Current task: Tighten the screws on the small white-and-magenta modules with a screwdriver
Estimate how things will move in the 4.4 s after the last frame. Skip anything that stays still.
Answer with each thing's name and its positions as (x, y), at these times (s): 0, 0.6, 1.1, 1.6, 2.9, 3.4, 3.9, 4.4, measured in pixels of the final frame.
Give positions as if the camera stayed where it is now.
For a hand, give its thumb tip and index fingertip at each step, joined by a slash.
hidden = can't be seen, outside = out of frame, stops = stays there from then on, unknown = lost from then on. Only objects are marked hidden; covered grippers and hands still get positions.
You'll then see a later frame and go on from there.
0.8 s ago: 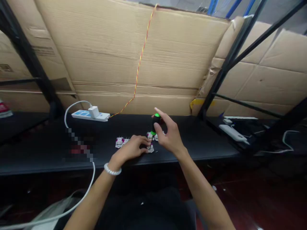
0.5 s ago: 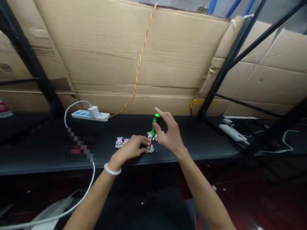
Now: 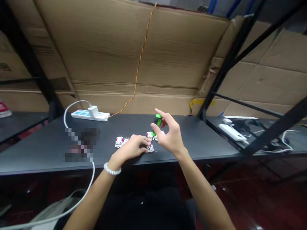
green and black screwdriver: (156, 127) (168, 126) (177, 127) (185, 130) stops
white and magenta module: (150, 148) (151, 149) hidden hidden hidden (146, 136) stops
left hand: (148, 151)/(151, 149) (153, 157)/(155, 150) (154, 156)/(158, 152) (155, 155)/(160, 154) (143, 146)/(145, 146) (144, 141)/(145, 141) (145, 140)/(147, 136) (146, 140)/(148, 134)
right hand: (154, 125)/(154, 110) (165, 122)/(170, 112) (175, 123)/(181, 113) (183, 125)/(190, 115) stops

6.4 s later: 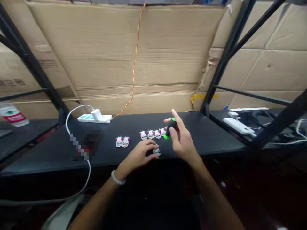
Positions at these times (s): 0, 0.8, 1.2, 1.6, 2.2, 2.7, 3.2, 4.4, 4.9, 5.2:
right hand: (170, 130)/(171, 112) (167, 128)/(165, 115) (167, 128)/(166, 115) (170, 127)/(167, 114) (164, 128)/(166, 117) (169, 127)/(167, 112) (166, 128)/(167, 115) (165, 129)/(167, 116) (164, 129)/(166, 113) (163, 130)/(165, 114)

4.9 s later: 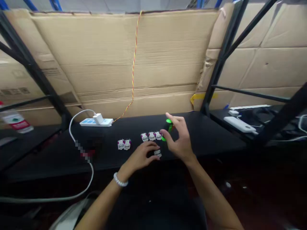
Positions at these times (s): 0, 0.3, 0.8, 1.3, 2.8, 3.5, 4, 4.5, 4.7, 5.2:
green and black screwdriver: (166, 133) (165, 132) (167, 132) (168, 131) (169, 131) (170, 131) (171, 131) (185, 125) (193, 123) (192, 121)
left hand: (161, 158)/(161, 151) (160, 158)/(161, 151) (160, 158)/(161, 150) (160, 158)/(161, 150) (160, 158)/(161, 150) (160, 157)/(162, 152) (158, 155)/(159, 156) (163, 146)/(163, 148) (169, 144)/(168, 146) (162, 150)/(165, 147)
right hand: (164, 130)/(165, 114) (163, 131)/(165, 115) (165, 129)/(167, 113) (170, 128)/(169, 111) (171, 129)/(171, 110) (169, 129)/(169, 112) (171, 128)/(173, 111) (185, 122)/(191, 105) (194, 118)/(201, 103) (191, 118)/(200, 103)

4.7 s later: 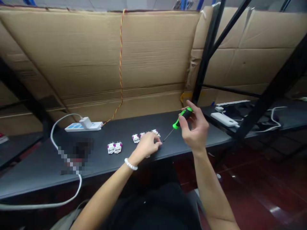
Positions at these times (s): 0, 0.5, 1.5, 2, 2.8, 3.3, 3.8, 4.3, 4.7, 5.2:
green and black screwdriver: (179, 121) (178, 120) (158, 129) (157, 129) (153, 133) stops
white and magenta module: (147, 150) (147, 153) (152, 151) stops
left hand: (160, 143)/(160, 145) (153, 150)/(156, 147) (152, 155)/(154, 145) (153, 155)/(155, 149) stops
right hand: (179, 117)/(185, 102) (177, 116)/(185, 101) (155, 126)/(158, 114) (154, 127)/(158, 114) (155, 131)/(152, 119) (156, 131)/(153, 120) (154, 129)/(153, 119) (158, 127)/(152, 116) (156, 128)/(151, 116) (155, 128)/(153, 117)

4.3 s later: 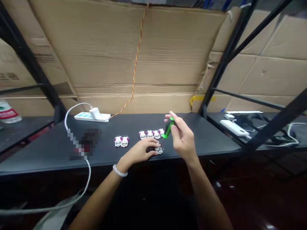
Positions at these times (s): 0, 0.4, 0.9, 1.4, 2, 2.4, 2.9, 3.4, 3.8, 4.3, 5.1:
right hand: (171, 127)/(167, 114) (169, 128)/(166, 115) (167, 128)/(167, 116) (170, 127)/(168, 112) (167, 128)/(167, 114) (168, 127)/(169, 111) (171, 128)/(169, 112) (167, 128)/(168, 113) (168, 128)/(168, 115) (170, 128)/(170, 112) (173, 125)/(176, 111)

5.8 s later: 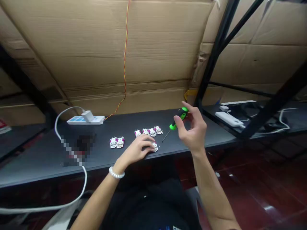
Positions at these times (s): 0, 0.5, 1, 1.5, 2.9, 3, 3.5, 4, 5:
green and black screwdriver: (176, 122) (188, 118) (190, 118) (192, 117) (197, 116) (195, 116) (170, 128) (161, 129) (158, 131)
white and magenta module: (154, 147) (155, 146) (155, 145) (157, 147) (160, 138) stops
white and magenta module: (120, 142) (120, 142) (120, 142) (120, 142) (120, 142) (120, 142) (139, 148) (146, 149) (146, 151)
left hand: (154, 148)/(155, 151) (158, 143)/(159, 146) (161, 146)/(162, 142) (158, 149)/(162, 144) (136, 137)/(137, 128) (124, 141)/(126, 131) (138, 151)/(142, 144) (147, 154)/(149, 146) (147, 155)/(150, 147)
right hand: (175, 118)/(180, 103) (187, 113)/(194, 99) (190, 113)/(196, 99) (191, 112)/(197, 99) (195, 111)/(203, 98) (192, 112)/(200, 98) (167, 126)/(172, 109) (159, 127)/(162, 113) (156, 130)/(158, 115)

